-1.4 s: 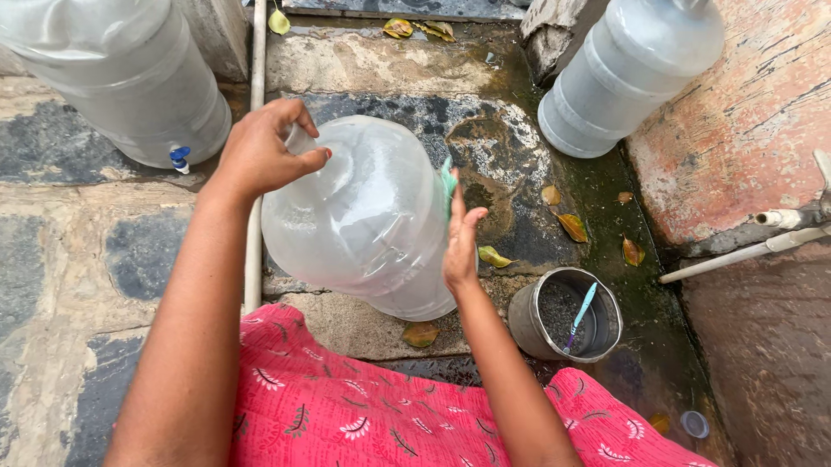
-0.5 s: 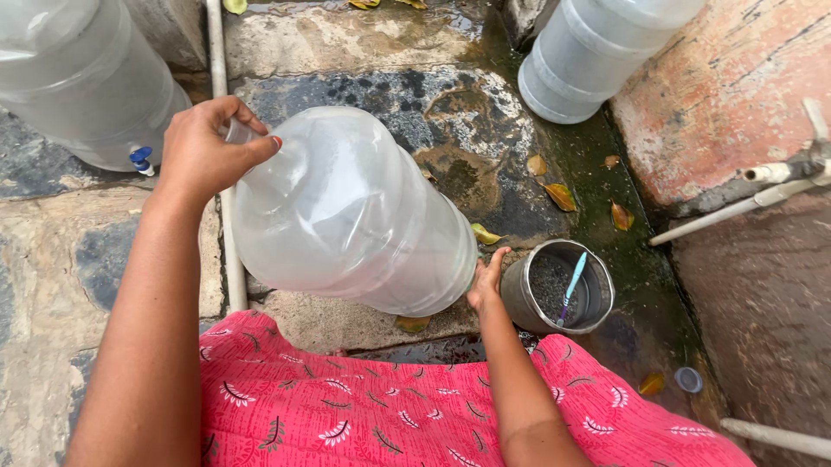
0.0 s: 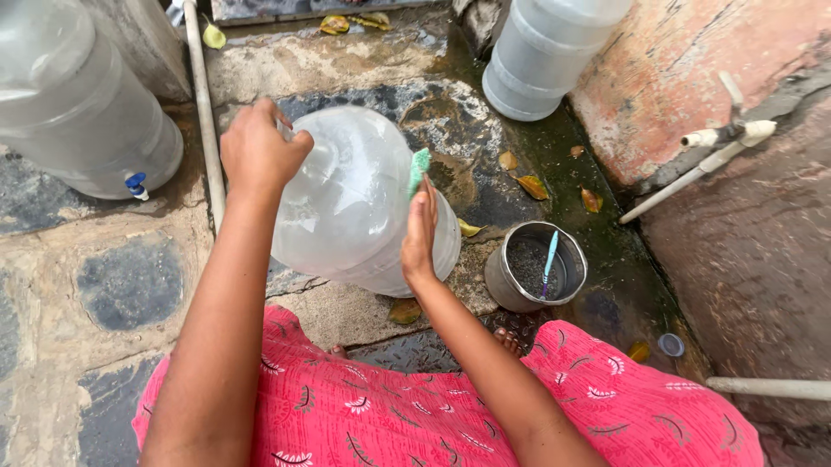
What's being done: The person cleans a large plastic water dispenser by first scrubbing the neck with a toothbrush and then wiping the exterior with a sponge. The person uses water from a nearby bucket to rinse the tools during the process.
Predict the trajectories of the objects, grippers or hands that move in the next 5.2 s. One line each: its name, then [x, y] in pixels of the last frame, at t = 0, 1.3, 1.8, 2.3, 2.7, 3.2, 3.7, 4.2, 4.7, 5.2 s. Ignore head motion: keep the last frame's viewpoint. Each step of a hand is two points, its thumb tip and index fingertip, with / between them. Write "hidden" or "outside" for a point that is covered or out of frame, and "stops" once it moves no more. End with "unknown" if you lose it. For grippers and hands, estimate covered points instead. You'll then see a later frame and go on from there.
large translucent plastic water jug: [361, 202] [365, 133] [374, 158] [362, 157] [364, 153] [366, 152] [365, 150] [361, 147] [359, 150] [342, 152]
green scrub sponge: [418, 173] [505, 223] [446, 171] [437, 166] [447, 171] [456, 182] [502, 179] [509, 225] [432, 128] [436, 178]
left hand: [308, 130]/[283, 119] [311, 80]/[289, 69] [323, 96]/[301, 85] [319, 97]/[295, 84] [322, 93]/[301, 80] [317, 93]/[297, 82] [312, 93]/[291, 83] [303, 88]/[282, 79] [304, 92]/[283, 82] [285, 98]/[264, 87]
right hand: [423, 195]/[426, 171] [502, 217]/[504, 216] [453, 160]/[452, 156] [443, 156]/[441, 147] [454, 159]/[454, 150] [461, 165]/[461, 161] [511, 159]/[513, 154] [515, 209]/[521, 208] [441, 121]/[430, 122] [440, 175]/[441, 178]

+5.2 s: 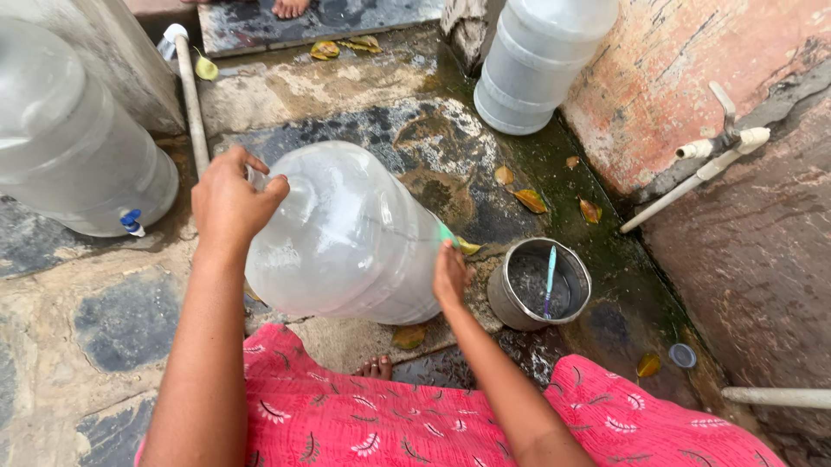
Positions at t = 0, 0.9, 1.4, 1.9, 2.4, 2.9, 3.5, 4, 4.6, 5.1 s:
large translucent plastic water jug: [347, 235] [377, 256] [373, 245] [372, 229] [362, 225] [368, 217] [390, 212] [406, 220] [397, 229] [390, 211]
green scrub sponge: [445, 237] [471, 244] [470, 297] [405, 187] [464, 228] [517, 218] [535, 270] [497, 205] [482, 245] [419, 193]
left hand: [284, 185]/[260, 175] [313, 188]/[295, 178] [298, 183]/[282, 178] [294, 163]/[269, 164] [275, 168]/[255, 170] [284, 167]/[269, 166] [314, 155]/[304, 154] [339, 149]/[330, 148] [332, 159]/[322, 157] [352, 155]/[325, 131]
right hand: [451, 237]/[451, 234] [483, 225]/[466, 233] [505, 241]/[470, 268] [418, 210]/[406, 180] [457, 231]/[468, 223] [524, 197]/[515, 199] [541, 253]/[539, 254] [508, 198]/[503, 185] [498, 232]/[485, 235] [439, 231]/[420, 202]

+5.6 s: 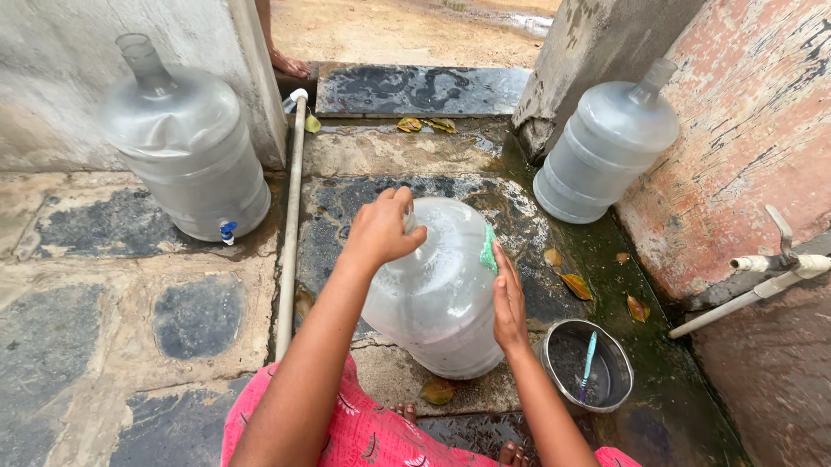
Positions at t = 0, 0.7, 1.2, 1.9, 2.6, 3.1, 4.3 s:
large translucent plastic water jug: [438, 287] [447, 332] [446, 341] [446, 321] stops
green scrub sponge: [488, 249] [487, 268] [480, 269] [476, 250] [469, 270] [466, 246] [473, 247]
left hand: [422, 231]/[404, 209] [456, 278]/[439, 258] [443, 267]/[433, 257] [451, 254]/[438, 246] [456, 247]/[439, 237] [453, 245]/[440, 235] [464, 259]/[444, 238]
right hand: [502, 276]/[499, 244] [511, 277]/[488, 261] [449, 296]/[455, 267] [444, 282]/[450, 253] [456, 277]/[468, 260] [444, 275]/[462, 239] [448, 282]/[461, 246]

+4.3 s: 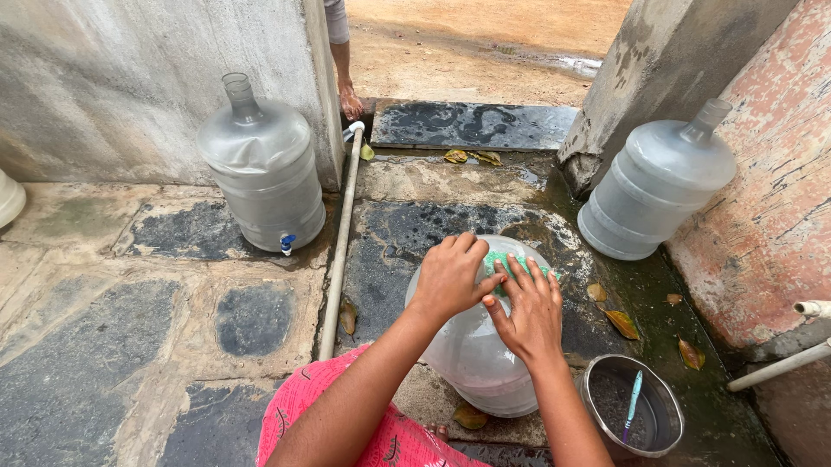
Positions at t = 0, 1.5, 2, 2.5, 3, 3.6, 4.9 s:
large translucent plastic water jug: [480, 330] [465, 311] [466, 306] [457, 300] [461, 284] [474, 290] [480, 279]
green scrub sponge: [509, 266] [518, 263] [487, 260] [545, 318] [512, 281] hidden [517, 257]
left hand: [500, 276]/[481, 255] [431, 234]/[424, 231] [428, 235]/[422, 232] [404, 237]/[395, 233] [404, 230]/[396, 225] [410, 224]/[399, 221] [424, 217]/[401, 212]
right hand: [483, 297]/[497, 265] [528, 275]/[527, 269] [498, 284]/[489, 252] [555, 306]/[550, 307] [495, 306]/[508, 279] [596, 367]/[545, 367] [511, 285]/[504, 251]

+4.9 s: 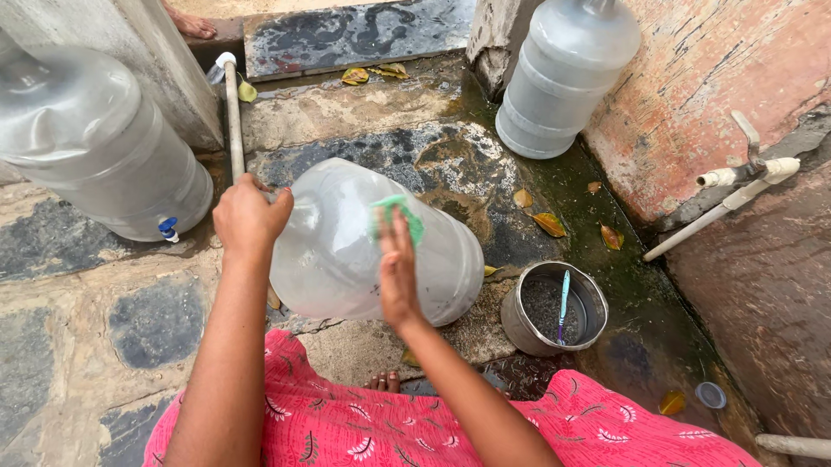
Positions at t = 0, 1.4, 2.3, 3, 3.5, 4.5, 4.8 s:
large translucent plastic water jug: [373, 244] [375, 233] [389, 241] [381, 245] [379, 244] [392, 259] [393, 251]
green scrub sponge: [396, 221] [397, 214] [500, 290] [398, 231] [443, 208] [403, 227] [365, 257]
left hand: [287, 191]/[257, 191] [287, 187]/[260, 187] [308, 169]/[290, 158] [309, 178]/[291, 180] [317, 173]/[312, 168] [357, 188]/[352, 180] [354, 183]/[349, 179]
right hand: [391, 258]/[384, 214] [400, 258]/[396, 215] [523, 277]/[494, 294] [415, 226]/[413, 208] [449, 226]/[451, 195] [383, 252]/[385, 233] [357, 281]/[351, 263]

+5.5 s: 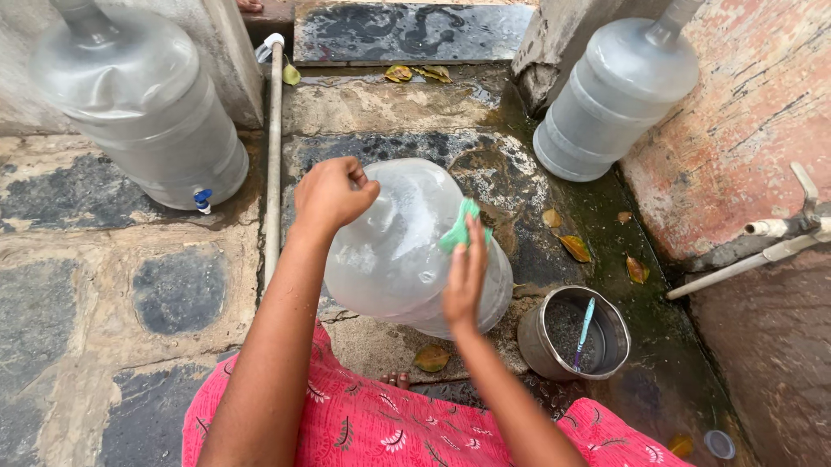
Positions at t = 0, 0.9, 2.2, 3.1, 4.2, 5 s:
green scrub sponge: [462, 227] [494, 249] [504, 270] [490, 255] [461, 228] [485, 241]
left hand: [375, 190]/[362, 191] [368, 197]/[353, 191] [333, 182]/[319, 183] [354, 195]/[328, 174] [350, 188]/[324, 173] [351, 185]/[325, 173]
right hand: [457, 246]/[467, 217] [511, 257]/[498, 247] [520, 271]/[518, 271] [496, 249]/[506, 238] [468, 223]/[471, 204] [490, 243]/[495, 225]

